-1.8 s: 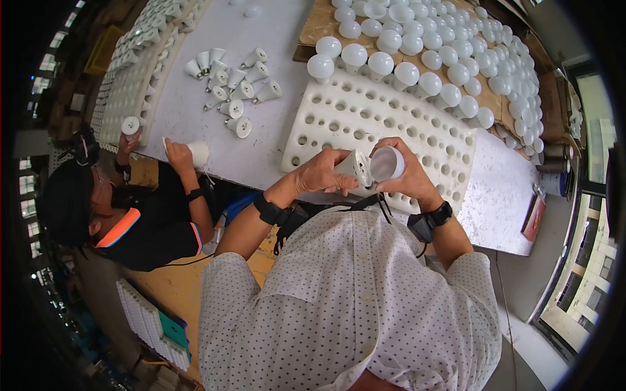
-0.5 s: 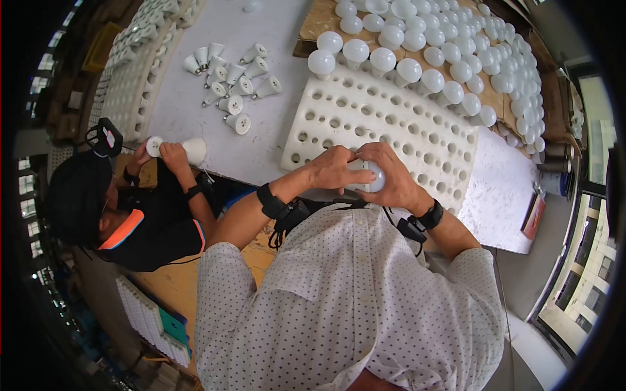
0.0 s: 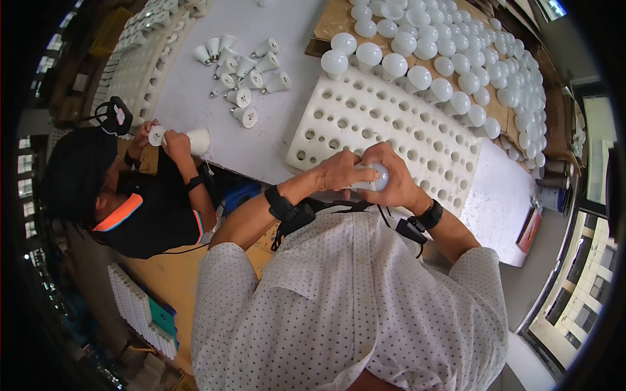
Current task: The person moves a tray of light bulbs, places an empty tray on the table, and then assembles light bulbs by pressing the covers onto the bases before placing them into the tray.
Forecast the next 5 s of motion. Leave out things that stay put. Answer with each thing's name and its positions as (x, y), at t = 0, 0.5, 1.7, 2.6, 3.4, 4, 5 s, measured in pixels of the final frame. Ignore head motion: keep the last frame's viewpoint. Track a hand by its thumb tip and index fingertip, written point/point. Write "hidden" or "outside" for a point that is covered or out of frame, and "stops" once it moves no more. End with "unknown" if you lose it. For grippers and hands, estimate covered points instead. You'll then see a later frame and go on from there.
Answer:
white foam tray with holes: (386, 135) (383, 153) (393, 142) (394, 134) stops
white LED bulb base: (364, 177) (376, 85) hidden hidden hidden hidden hidden
frosted dome bulb cover: (379, 177) (385, 77) (366, 77) stops
white LED bulb base: hidden hidden (228, 130) (228, 130) (260, 154) (333, 140) (362, 163)
frosted dome bulb cover: hidden hidden hidden (477, 83) (488, 126) (408, 149) (388, 163)
left hand: (378, 176)/(366, 180) (312, 162)/(302, 151) (297, 159)/(296, 153) (274, 170)/(272, 161) (244, 153)/(248, 139) (336, 163)/(351, 143) (367, 183)/(366, 171)
right hand: (363, 188)/(366, 163) (377, 94)/(381, 68) (449, 209)/(449, 204) (469, 87)/(479, 75) (488, 130)/(493, 111) (405, 167)/(406, 128) (378, 190)/(378, 140)

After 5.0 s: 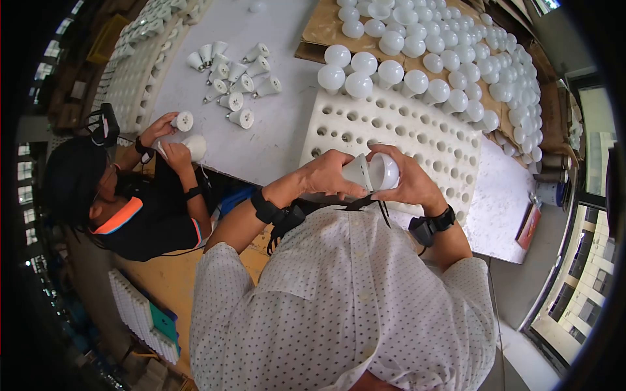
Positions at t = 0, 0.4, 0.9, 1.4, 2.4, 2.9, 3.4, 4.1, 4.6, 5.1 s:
white LED bulb base: (357, 173) (356, 181) (361, 170) (382, 112) hidden hidden hidden hidden hidden hidden
frosted dome bulb cover: (384, 171) (374, 183) (377, 171) (399, 112) (393, 104) stops
white LED bulb base: hidden (227, 134) (227, 134) (227, 134) (243, 154) (265, 175) (257, 211) (269, 214) (290, 219) (308, 217)
frosted dome bulb cover: hidden hidden hidden hidden (423, 49) (416, 103) (323, 164) (321, 179) (325, 196) (340, 196)
left hand: (362, 193)/(361, 178) (363, 200)/(359, 185) (370, 186)/(361, 173) (253, 147)/(247, 136) (242, 166)/(232, 146) (274, 188)/(279, 163) (275, 215)/(289, 195) (293, 218)/(300, 203) (311, 225)/(309, 210) (331, 202)/(332, 202)
right hand: (375, 200)/(373, 147) (366, 205)/(359, 162) (365, 182)/(366, 158) (390, 122)/(398, 95) (422, 58)/(426, 35) (420, 112)/(413, 78) (320, 188)/(298, 155) (312, 212)/(296, 169) (323, 228)/(298, 189) (332, 210)/(314, 188)

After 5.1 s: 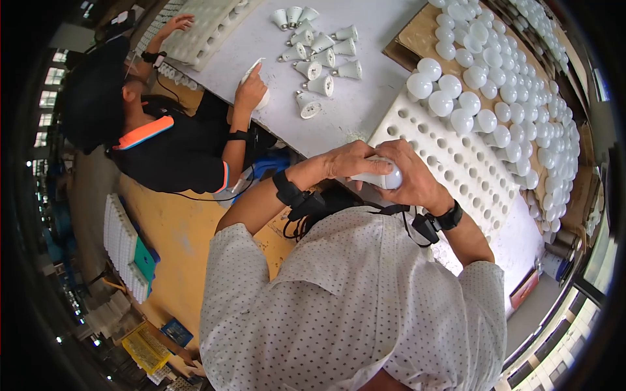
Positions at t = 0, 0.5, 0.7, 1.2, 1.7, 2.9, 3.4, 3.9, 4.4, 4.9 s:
white foam tray with holes: (440, 164) (440, 164) (440, 164) (436, 162) (434, 158) (434, 145) stops
white LED bulb base: (372, 173) (405, 172) (423, 161) hidden hidden hidden hidden hidden hidden hidden
frosted dome bulb cover: (390, 175) (422, 176) (445, 166) (469, 119) stops
white LED bulb base: (308, 106) (308, 106) (308, 106) (308, 106) (308, 106) (308, 106) (316, 117) (376, 136) (403, 150) (399, 164)
frosted dome bulb cover: hidden hidden hidden hidden hidden hidden (486, 174) (441, 142) (449, 150) (433, 164)
left hand: (390, 170)/(383, 177) (418, 172)/(410, 174) (400, 160)/(390, 151) (357, 162)/(350, 151) (350, 149)/(349, 142) (287, 109)/(296, 91) (310, 130)/(306, 110) (378, 156)/(387, 143) (404, 168)/(408, 163) (400, 184)/(395, 172)
right hand: (383, 183)/(380, 152) (402, 182)/(413, 153) (427, 175)/(444, 150) (490, 160)/(508, 148) (485, 220)/(480, 224) (533, 154)/(544, 148) (472, 189)/(481, 166) (433, 162)/(428, 127) (444, 166)/(431, 134) (410, 191)/(414, 144)

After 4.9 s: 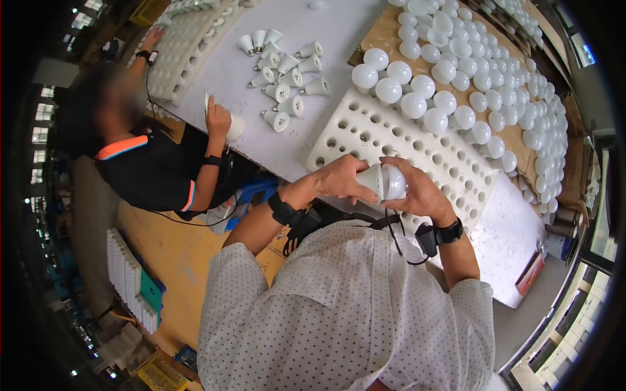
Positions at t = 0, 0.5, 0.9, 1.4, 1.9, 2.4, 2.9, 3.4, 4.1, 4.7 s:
white LED bulb base: (371, 181) (381, 185) (400, 174) (439, 136) hidden hidden hidden hidden hidden hidden
frosted dome bulb cover: (393, 183) (398, 189) (417, 176) (454, 135) (461, 133) stops
white LED bulb base: (276, 120) (276, 120) (276, 120) (276, 120) (276, 120) (280, 127) (284, 119) (405, 153) (400, 159) (393, 177)
frosted dome bulb cover: hidden hidden hidden hidden (497, 114) (511, 124) (509, 141) (438, 161) (428, 165) (407, 183)
left hand: (374, 201)/(371, 188) (390, 200)/(384, 193) (407, 185)/(392, 189) (342, 140)/(341, 138) (253, 139)/(253, 117) (274, 136)/(280, 126) (287, 135)/(281, 123) (403, 174)/(408, 165) (399, 178)/(399, 174) (387, 199)/(384, 188)
right hand: (386, 206)/(385, 159) (381, 199)/(387, 161) (397, 192)/(403, 165) (440, 140)/(463, 127) (491, 120)/(500, 112) (504, 128)/(516, 117) (508, 143)/(513, 130) (445, 176)/(435, 140) (418, 185)/(423, 145) (392, 203)/(397, 161)

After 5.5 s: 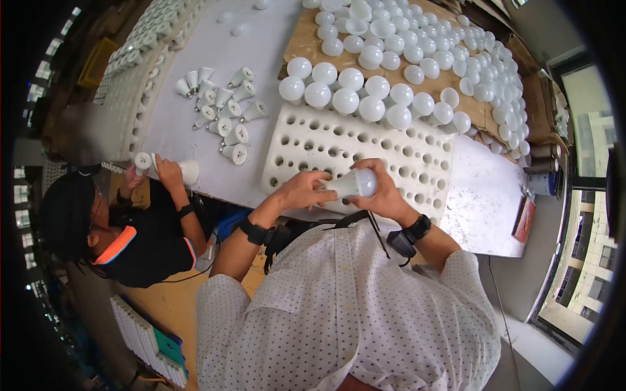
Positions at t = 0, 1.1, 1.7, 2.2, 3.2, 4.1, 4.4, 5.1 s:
frosted dome bulb cover: (364, 182) (428, 135) stops
white LED bulb base: (235, 153) (238, 163) (247, 186) (262, 195) (254, 224) (256, 224) (271, 226) (281, 225)
frosted dome bulb cover: hidden (446, 89) (429, 183) (423, 188) (298, 198) (302, 202) (298, 213) (306, 218)
left hand: (332, 197)/(328, 188) (238, 178)/(229, 161) (259, 189)/(252, 174) (275, 209)/(278, 189) (267, 234)/(277, 220) (270, 231)/(280, 218) (286, 232)/(289, 221) (299, 229)/(298, 218)
right hand: (352, 197)/(360, 167) (441, 91)/(452, 80) (419, 188)/(428, 167) (410, 194)/(428, 175) (298, 227)/(285, 177) (302, 228)/(287, 180) (298, 236)/(277, 194) (301, 230)/(282, 202)

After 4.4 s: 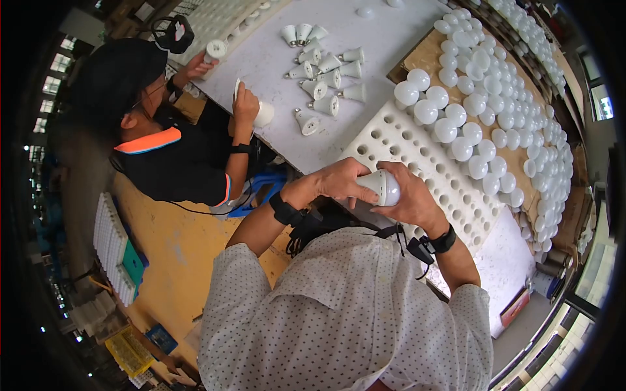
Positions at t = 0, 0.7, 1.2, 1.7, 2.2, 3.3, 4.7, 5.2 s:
white LED bulb base: (371, 186) (376, 190) (423, 193) (495, 184) hidden hidden hidden hidden
frosted dome bulb cover: (388, 188) (393, 195) (438, 201) (500, 187) (498, 194) stops
white LED bulb base: (308, 122) (308, 122) (308, 122) (308, 122) (308, 122) (335, 128) (417, 185) (411, 190)
frosted dome bulb cover: hidden (531, 161) (531, 161) (531, 161) (529, 157) (470, 213) (448, 193) (438, 199)
left hand: (375, 198)/(372, 192) (384, 202)/(380, 193) (431, 204)/(419, 199) (422, 188)/(414, 180) (360, 179)/(353, 173) (332, 138)/(331, 122) (418, 197)/(422, 194) (413, 205)/(413, 199)
right hand: (378, 208)/(384, 161) (381, 203)/(387, 170) (424, 203)/(443, 183) (493, 192)/(509, 178) (527, 167)/(530, 160) (462, 217)/(477, 199) (449, 208)/(449, 173) (424, 216)/(439, 178)

